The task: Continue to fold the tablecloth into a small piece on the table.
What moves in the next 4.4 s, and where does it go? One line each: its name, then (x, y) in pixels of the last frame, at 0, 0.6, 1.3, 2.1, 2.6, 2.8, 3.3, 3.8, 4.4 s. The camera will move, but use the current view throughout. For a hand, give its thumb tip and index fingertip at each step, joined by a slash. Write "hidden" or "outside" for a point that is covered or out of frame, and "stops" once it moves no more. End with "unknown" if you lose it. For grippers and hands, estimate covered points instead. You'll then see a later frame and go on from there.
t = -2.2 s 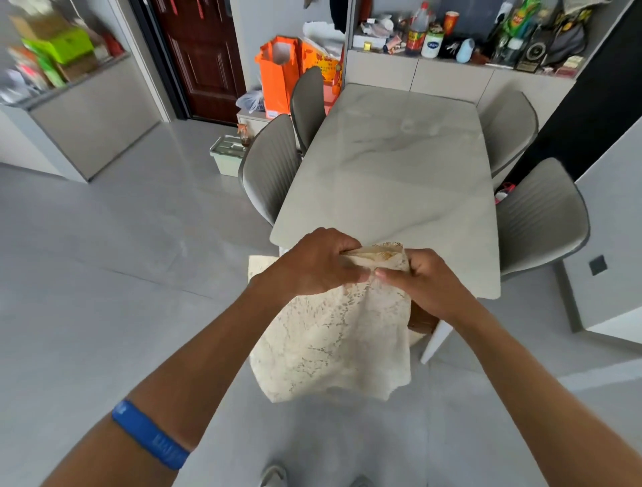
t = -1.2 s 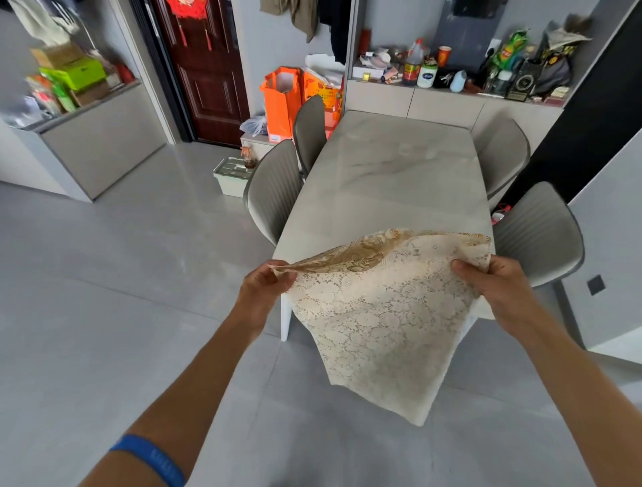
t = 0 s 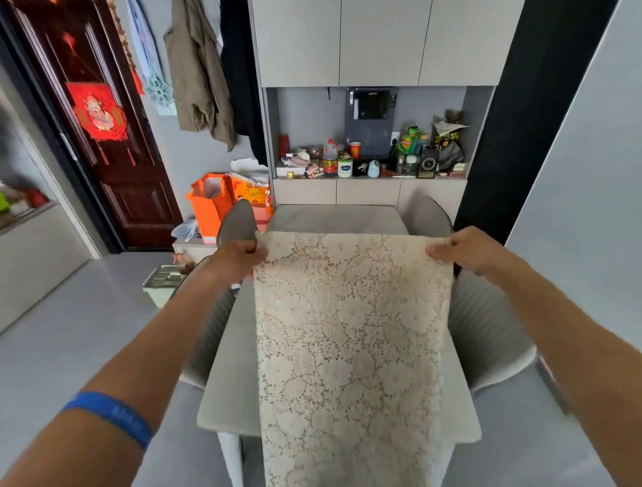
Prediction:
cream lace tablecloth: (351, 362) (341, 195) (357, 365) (344, 367) (343, 291) (344, 332) (341, 295) (341, 299) (344, 334)
left hand: (267, 244)/(269, 255) (275, 149)/(284, 154) (291, 344)/(290, 360) (303, 370)/(300, 369) (304, 272)/(296, 269) (311, 343)/(298, 341) (303, 299)/(300, 293) (301, 333)/(295, 325) (271, 375)/(281, 365)
right hand: (424, 242)/(432, 252) (445, 146)/(437, 143) (422, 341)/(426, 355) (387, 371)/(388, 370) (383, 275)/(386, 275) (387, 334)/(393, 335) (376, 304)/(379, 299) (376, 324)/(380, 322) (412, 378)/(388, 373)

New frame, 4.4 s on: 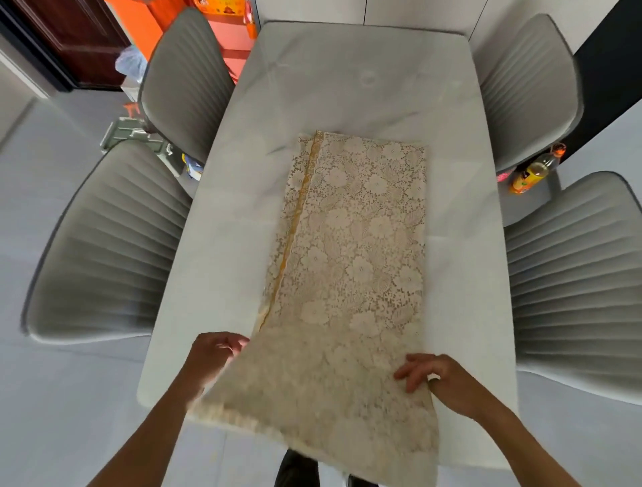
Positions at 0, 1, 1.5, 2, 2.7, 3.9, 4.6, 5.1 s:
cream lace tablecloth: (346, 306) (346, 297) (342, 296) (342, 287) (339, 247) (341, 282) (336, 335) (340, 326)
left hand: (231, 357)/(242, 353) (284, 314)/(278, 319) (274, 319)/(266, 323) (273, 305)/(275, 306) (298, 190)/(296, 202) (268, 345)/(263, 340) (242, 483)/(240, 480) (214, 418)/(231, 408)
right hand: (442, 393)/(406, 391) (389, 385)/(389, 359) (388, 382)/(389, 350) (377, 357)/(377, 335) (340, 248)/(349, 230) (365, 351)/(377, 325) outside/(404, 480) (457, 446)/(435, 425)

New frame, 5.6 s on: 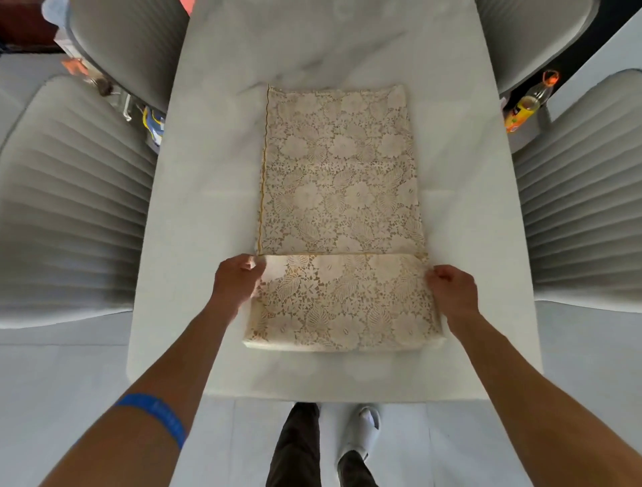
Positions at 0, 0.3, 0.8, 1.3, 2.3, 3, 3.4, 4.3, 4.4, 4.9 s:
cream lace tablecloth: (341, 221) (340, 215) (342, 217) (344, 248) (331, 238) (338, 293) (334, 269) (335, 209) (339, 178) (334, 265)
left hand: (263, 259)/(260, 261) (257, 251)/(250, 250) (298, 320)/(289, 290) (262, 348)/(260, 363) (252, 274)/(247, 267) (239, 360)/(236, 338) (217, 248)/(237, 258) (299, 150)/(306, 181) (282, 106)/(313, 141) (302, 315)/(288, 282)
right hand: (429, 272)/(427, 269) (430, 259)/(434, 267) (401, 327)/(413, 301) (437, 359)/(443, 358) (411, 268)/(417, 279) (434, 351)/(437, 326) (456, 242)/(434, 252) (388, 196)/(388, 188) (392, 177)/(379, 168) (383, 386)/(363, 372)

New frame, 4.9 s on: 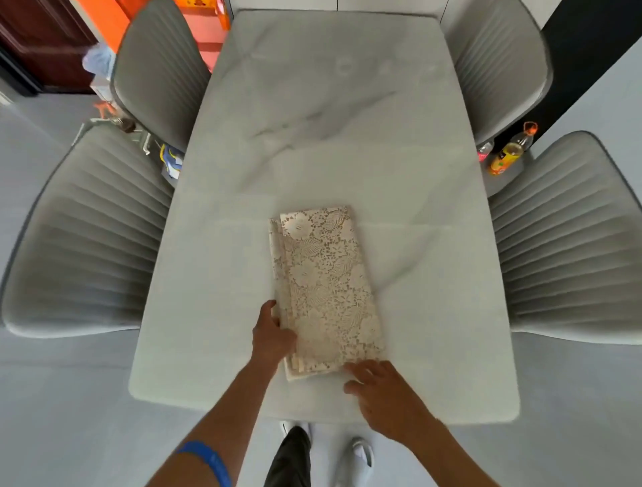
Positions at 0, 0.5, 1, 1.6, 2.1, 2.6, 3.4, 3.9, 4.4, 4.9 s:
cream lace tablecloth: (325, 291) (319, 287) (321, 286) (324, 293) (319, 274) (318, 266) (316, 266) (316, 275) (312, 249) (308, 247)
left hand: (295, 336)/(283, 306) (305, 336)/(297, 347) (300, 341)/(298, 319) (280, 361)/(307, 325) (303, 327)/(303, 317) (275, 291)/(275, 310) (295, 279)/(297, 280) (292, 290)/(298, 288) (276, 279)/(284, 265) (276, 253)/(273, 262)
right hand: (368, 407)/(349, 392) (358, 354)/(352, 331) (351, 321)/(347, 293) (380, 344)/(358, 324) (363, 304)/(367, 309) (358, 270)/(362, 288) (354, 271)/(355, 265) (354, 315)/(338, 288) (334, 237)/(331, 237) (297, 238)/(301, 232)

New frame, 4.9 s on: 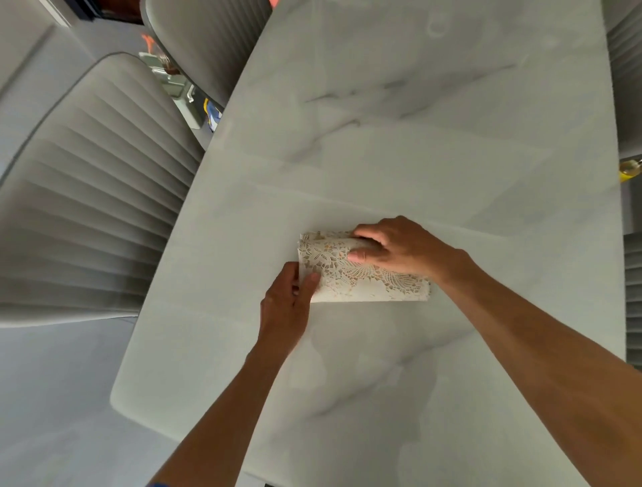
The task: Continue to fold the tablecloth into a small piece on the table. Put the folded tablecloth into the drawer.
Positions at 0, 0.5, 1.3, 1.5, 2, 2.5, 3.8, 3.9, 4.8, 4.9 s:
cream lace tablecloth: (359, 269) (360, 259) (357, 291) (345, 377) outside hidden hidden hidden hidden hidden
left hand: (315, 270)/(309, 279) (309, 245)/(297, 265) (339, 255)/(319, 263) (283, 282)/(261, 268) outside unknown
right hand: (347, 254)/(352, 244) (346, 264)/(343, 234) (364, 287)/(372, 238) (341, 336)/(346, 328) outside unknown

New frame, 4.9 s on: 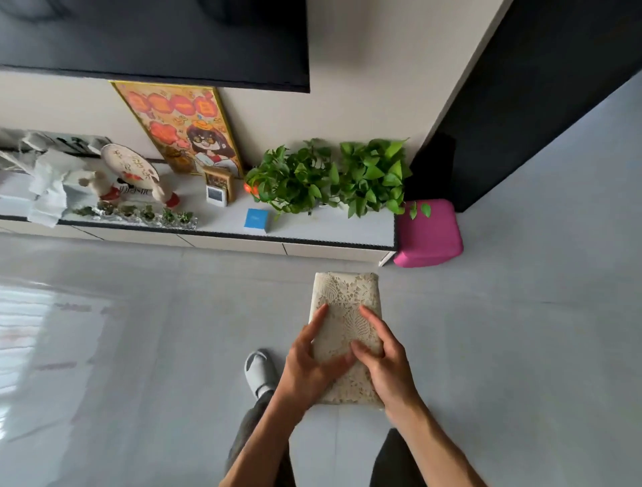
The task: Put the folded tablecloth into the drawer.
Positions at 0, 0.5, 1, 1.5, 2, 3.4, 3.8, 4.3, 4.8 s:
cream lace tablecloth: (346, 336) (310, 288) (325, 295) (307, 297) (301, 287) (325, 272) (334, 277) (336, 269) (331, 274)
grey cabinet drawer: (334, 253) (334, 253) (334, 253) (334, 253) (336, 251) (331, 294) stops
left hand: (353, 353)/(328, 307) (309, 295)/(290, 270) (325, 295)/(322, 291) (308, 296)/(307, 290) (299, 288)/(300, 281) (319, 274)/(325, 265) (325, 277)/(326, 272) (315, 263)/(318, 261) (314, 276)/(322, 259)
right hand: (350, 341)/(358, 306) (313, 291)/(320, 270) (328, 296)/(343, 281) (348, 261)/(347, 259) (353, 258)/(353, 256) (362, 276)/(353, 273) (350, 271)/(348, 268) (352, 266)/(351, 266) (350, 275)/(349, 270)

